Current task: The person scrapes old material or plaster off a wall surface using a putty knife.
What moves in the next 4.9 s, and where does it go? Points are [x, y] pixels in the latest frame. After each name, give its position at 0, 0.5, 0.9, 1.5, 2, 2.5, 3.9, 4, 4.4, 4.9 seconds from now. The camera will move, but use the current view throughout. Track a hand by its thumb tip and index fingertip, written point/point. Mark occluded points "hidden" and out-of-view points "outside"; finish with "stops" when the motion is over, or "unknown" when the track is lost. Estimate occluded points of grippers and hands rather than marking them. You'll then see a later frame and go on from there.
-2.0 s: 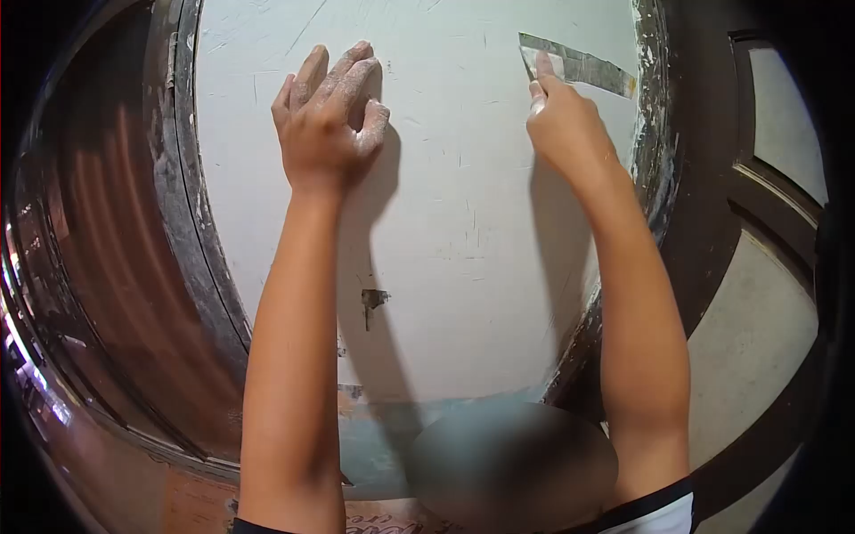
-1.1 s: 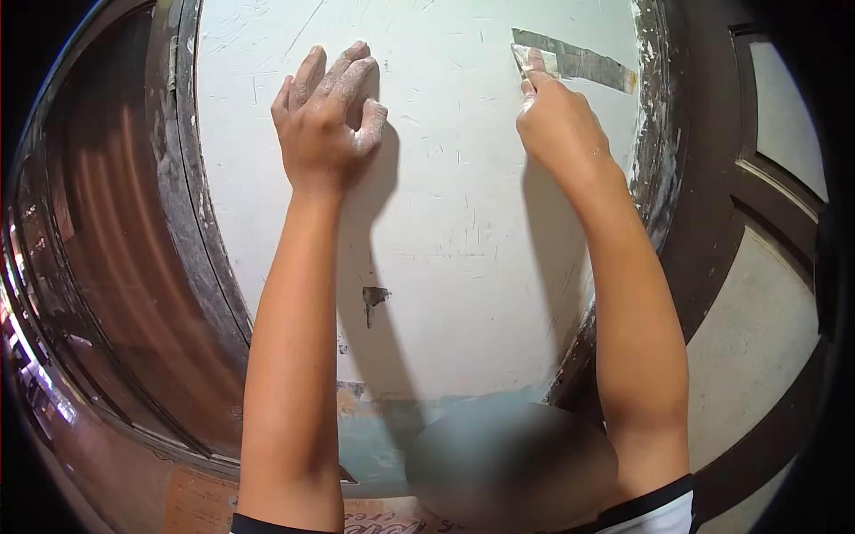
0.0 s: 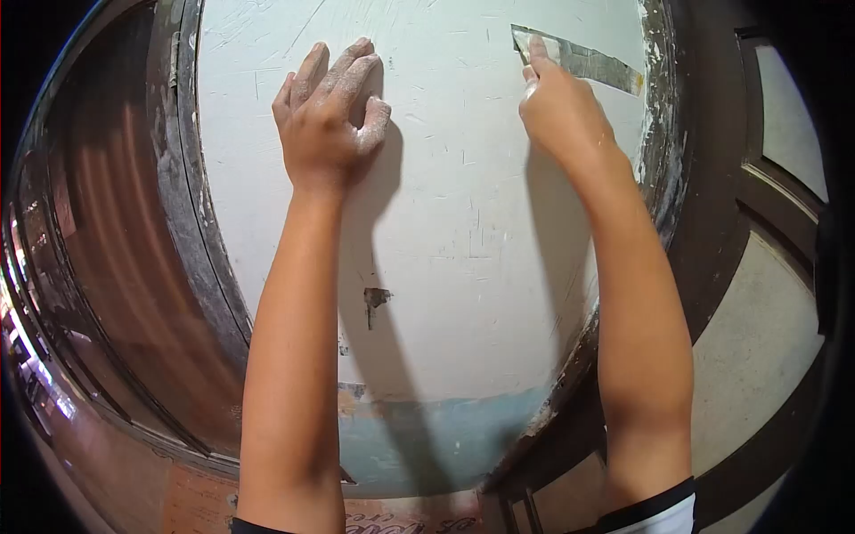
metal putty knife: [533, 53] [566, 90] [569, 84] [569, 86] [566, 90] [568, 98] [571, 89] [569, 87] [566, 74] [569, 81]
right hand: [538, 84]/[539, 56] [567, 114]/[568, 81] [574, 116]/[571, 82] [570, 119]/[567, 85] [568, 120]/[565, 83] [567, 131]/[564, 94] [575, 123]/[566, 82] [574, 122]/[564, 85] [571, 106]/[560, 68] [577, 113]/[564, 72]

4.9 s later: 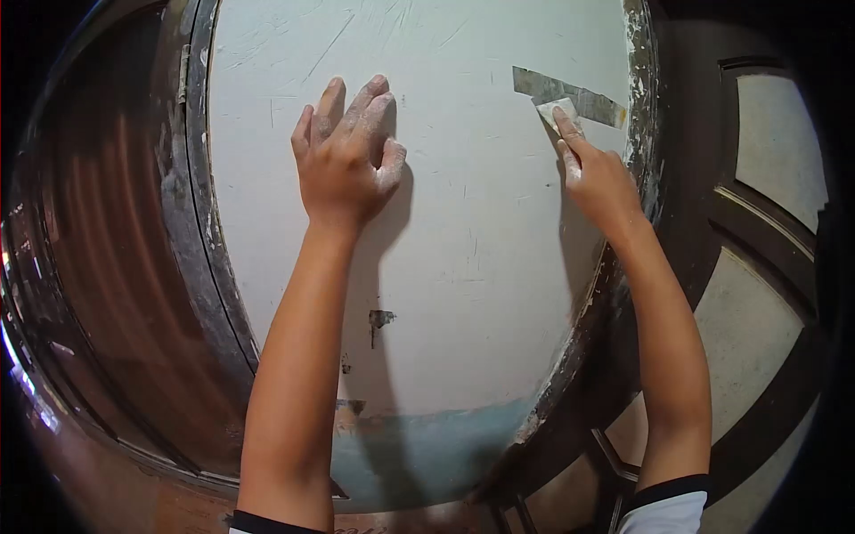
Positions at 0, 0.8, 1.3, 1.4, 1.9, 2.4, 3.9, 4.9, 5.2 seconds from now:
metal putty knife: [560, 119] [561, 116] [551, 104] [549, 102] [550, 105] [555, 111] [530, 110] [528, 89] [530, 88]
right hand: [566, 149]/[556, 110] [568, 148]/[553, 107] [560, 137]/[546, 98] [555, 134]/[543, 99] [560, 141]/[545, 102] [561, 140]/[546, 100] [524, 133]/[527, 117] [521, 110]/[525, 97] [519, 112]/[528, 96]

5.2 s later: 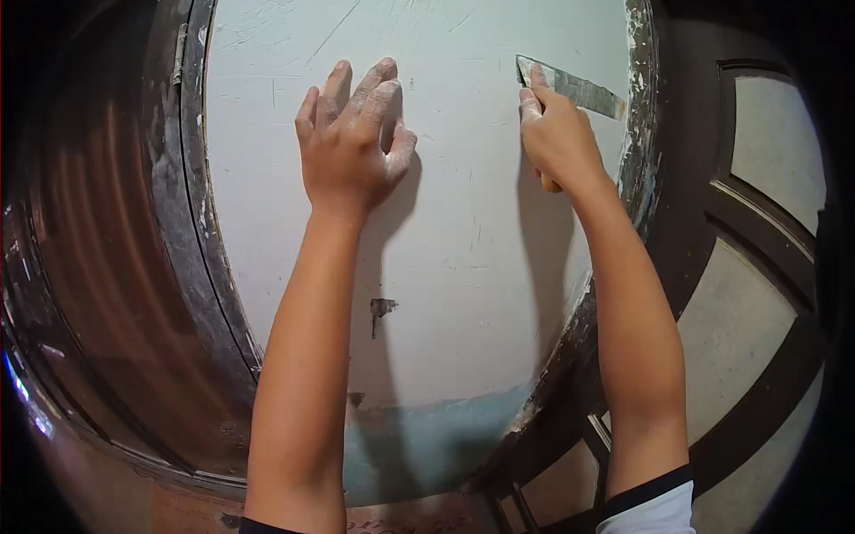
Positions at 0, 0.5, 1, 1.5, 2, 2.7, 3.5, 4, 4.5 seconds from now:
metal putty knife: [536, 77] [534, 94] [532, 97] [531, 80] [532, 101] [528, 88] [528, 100] stops
right hand: [525, 101]/[532, 85] [527, 122]/[532, 94] [524, 122]/[529, 95] [521, 105]/[530, 80] [525, 129]/[533, 94] [520, 114]/[528, 88] [522, 127]/[529, 97] stops

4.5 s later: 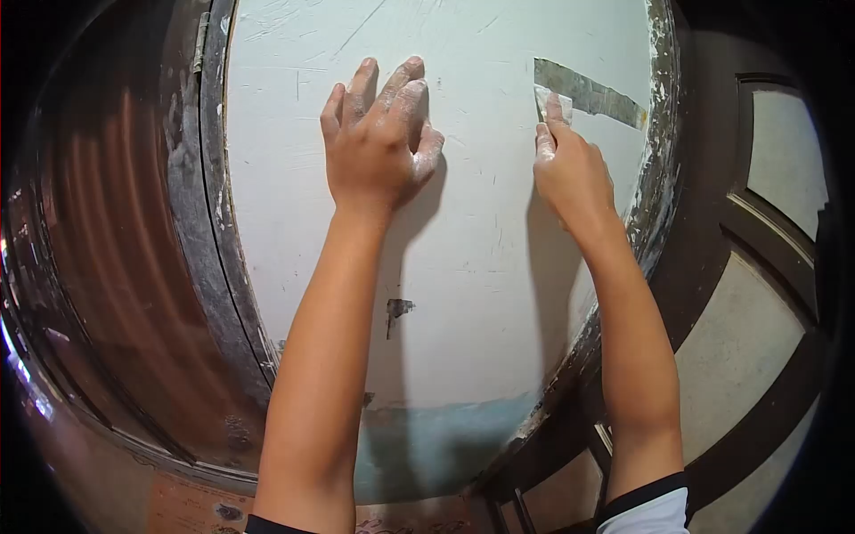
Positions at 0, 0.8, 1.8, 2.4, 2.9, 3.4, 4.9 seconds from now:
metal putty knife: [552, 107] [548, 87] [550, 105] [545, 88] [546, 105] [546, 97] [540, 80]
right hand: [543, 132]/[551, 105] [540, 110]/[548, 90] [540, 133]/[547, 105] [538, 112]/[546, 88] [537, 133]/[546, 98] [539, 121]/[547, 101] [533, 102]/[540, 87]

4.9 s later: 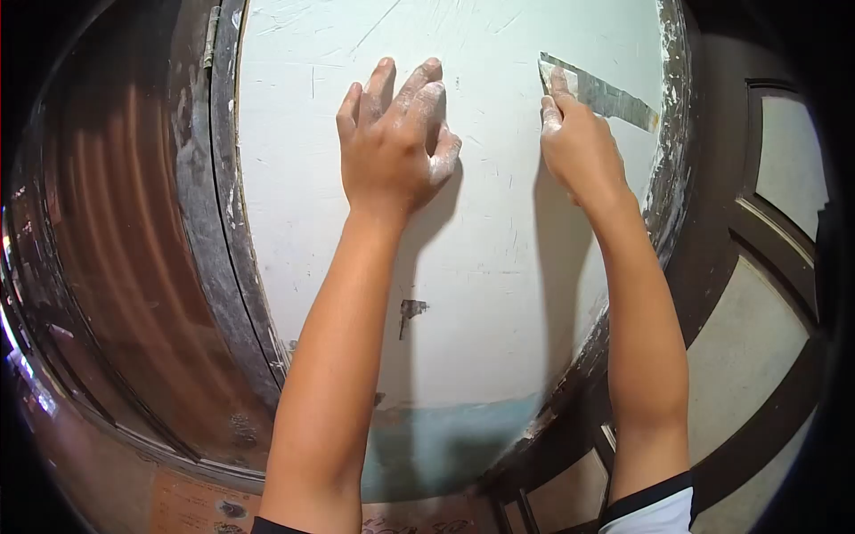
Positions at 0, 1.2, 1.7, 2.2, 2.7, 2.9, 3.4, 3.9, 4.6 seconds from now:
metal putty knife: [556, 81] [558, 97] [553, 74] [555, 106] [552, 90] [552, 81] [554, 105] [552, 100] [545, 70]
right hand: [550, 104]/[556, 89] [548, 121]/[556, 92] [544, 101]/[551, 76] [545, 132]/[552, 100] [545, 115]/[549, 92] [545, 102]/[551, 85] [546, 134]/[551, 101] [543, 127]/[549, 107] [537, 96]/[543, 73]

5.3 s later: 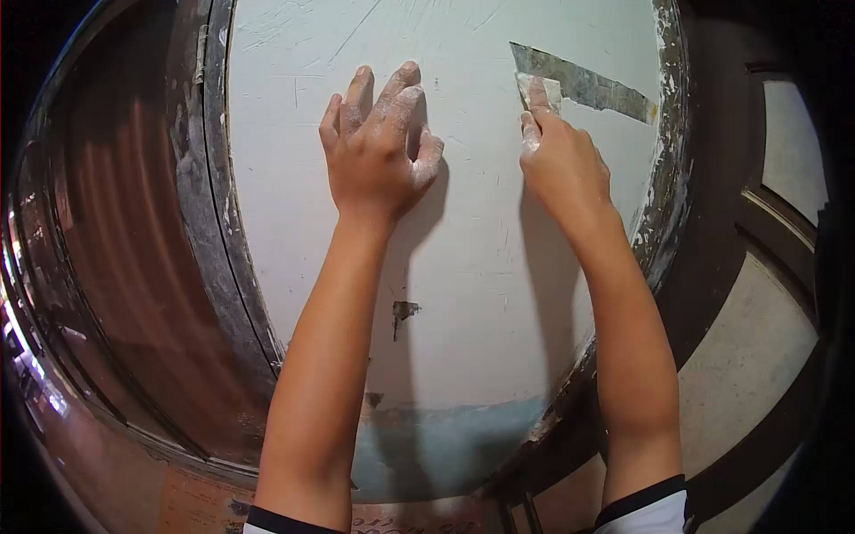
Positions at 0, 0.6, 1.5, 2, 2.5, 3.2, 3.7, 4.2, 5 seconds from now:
metal putty knife: [537, 95] [529, 65] [538, 105] [533, 90] [525, 70] [534, 105] [529, 94] [521, 65] [580, 116]
right hand: [529, 128]/[531, 94] [520, 91]/[529, 76] [531, 139]/[536, 99] [522, 119]/[530, 82] [515, 95]/[525, 71] [529, 143]/[532, 100] [522, 126]/[528, 88] [510, 90]/[518, 79] [578, 139]/[575, 111]

